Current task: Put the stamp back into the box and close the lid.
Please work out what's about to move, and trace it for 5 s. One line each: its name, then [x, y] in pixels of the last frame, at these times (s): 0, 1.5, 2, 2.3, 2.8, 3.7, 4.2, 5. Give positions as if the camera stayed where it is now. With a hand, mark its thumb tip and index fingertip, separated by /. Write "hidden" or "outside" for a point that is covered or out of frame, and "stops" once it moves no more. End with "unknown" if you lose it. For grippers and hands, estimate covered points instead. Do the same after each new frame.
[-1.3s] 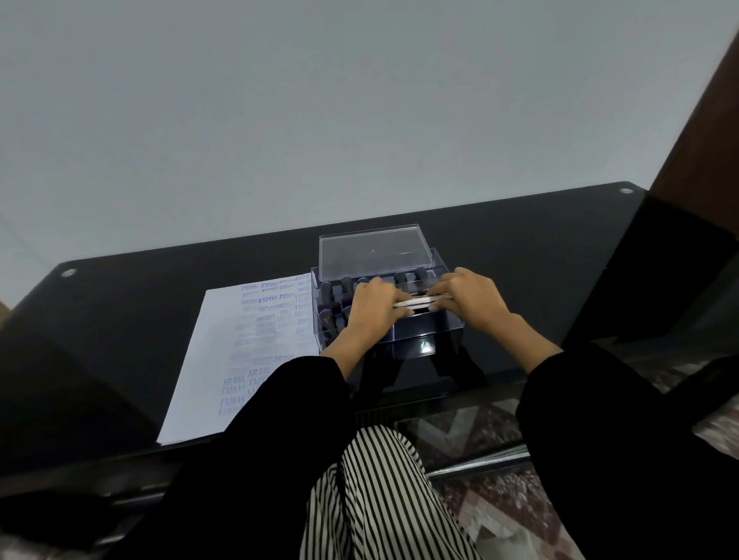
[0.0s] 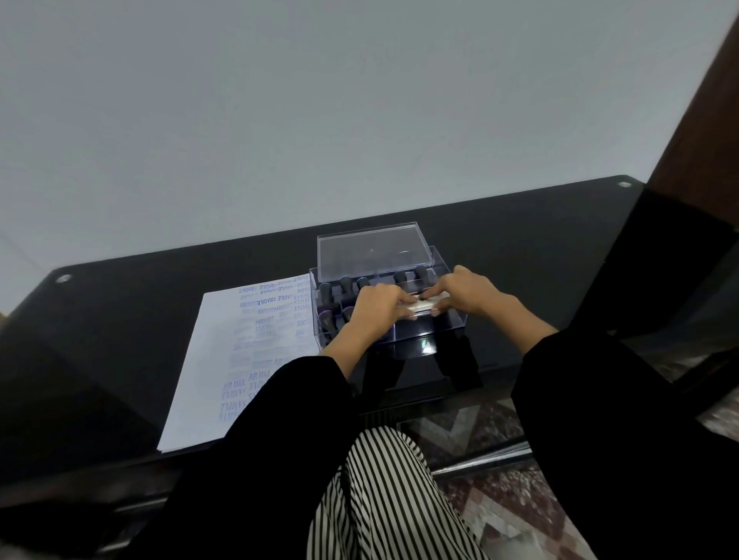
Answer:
clear plastic lid: [373, 249] [373, 249] [373, 249] [373, 249] [373, 249] [369, 248] [365, 238] [380, 275]
left hand: [416, 316]/[415, 296] [409, 299]/[405, 311] [313, 290]/[323, 286] [227, 327]/[240, 320] [260, 345]/[264, 333] [328, 246]/[319, 258] [310, 232]/[313, 241] [309, 293]/[310, 277]
right hand: [429, 313]/[417, 292] [431, 297]/[428, 302] [360, 277]/[375, 301] [283, 333]/[272, 328] [337, 304]/[333, 302] [405, 238]/[413, 243] [412, 228]/[414, 236] [451, 279]/[450, 260]

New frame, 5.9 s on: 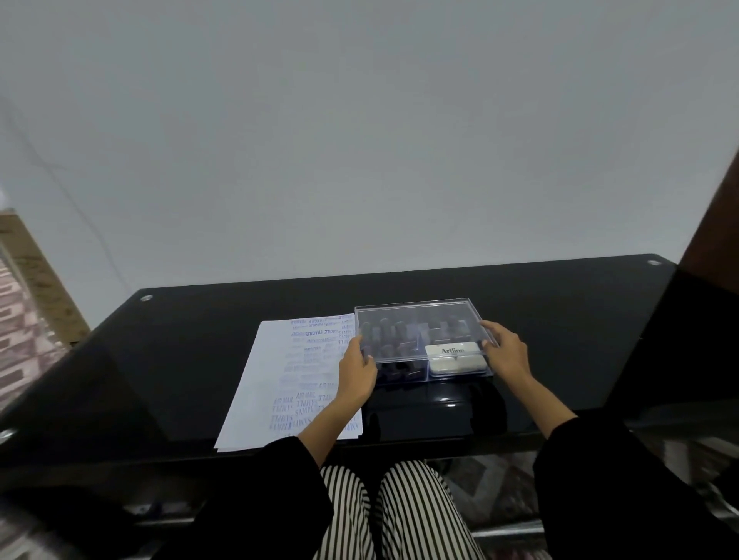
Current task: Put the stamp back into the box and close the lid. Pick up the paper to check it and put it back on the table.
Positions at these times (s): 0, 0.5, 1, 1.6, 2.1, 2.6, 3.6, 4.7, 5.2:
white Artline stamp pad: [455, 357] [455, 357] [449, 346] [430, 304] [421, 286] stops
clear plastic lid: [423, 328] [421, 327] [417, 318] [403, 280] [396, 264] stops
clear plastic box of stamps: [424, 350] [424, 350] [419, 338] [406, 297] [398, 280] stops
stamped white paper sheets: [296, 378] [296, 378] [296, 378] [296, 378] [296, 378] [296, 378] [307, 379] [309, 388] [308, 364]
left hand: [367, 354]/[362, 332] [386, 344]/[365, 326] [382, 338]/[357, 318] [373, 296]/[351, 283] [370, 278]/[349, 267] [365, 275]/[351, 268] [257, 387]/[248, 377] [253, 379]/[246, 377] [251, 357]/[244, 342]
right hand: [486, 343]/[481, 322] [478, 336]/[495, 324] [476, 332]/[483, 320] [450, 290]/[455, 283] [441, 271]/[446, 266] [440, 265]/[456, 262] [339, 384]/[343, 362] [351, 378]/[359, 368] [349, 374]/[352, 363]

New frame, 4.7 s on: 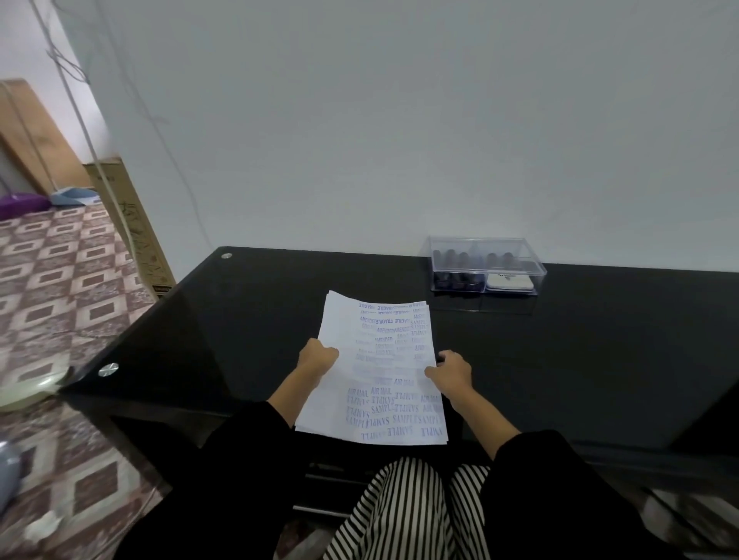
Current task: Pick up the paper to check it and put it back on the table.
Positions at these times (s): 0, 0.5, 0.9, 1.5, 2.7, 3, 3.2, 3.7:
stamped white paper sheets: [376, 368] [381, 344] [404, 252] [400, 264] [377, 271] [384, 293] [389, 299] [386, 300]
left hand: [331, 354]/[322, 350] [335, 332]/[329, 316] [348, 272]/[342, 253] [353, 310]/[353, 299] [322, 296]/[325, 288] [334, 294]/[338, 288] [340, 296]/[347, 293] [342, 304]/[340, 287]
right hand: [430, 369]/[438, 359] [430, 365]/[434, 353] [456, 289]/[460, 273] [446, 327]/[446, 301] [427, 300]/[424, 290] [428, 306]/[423, 297] [429, 311]/[426, 298] [425, 309]/[434, 293]

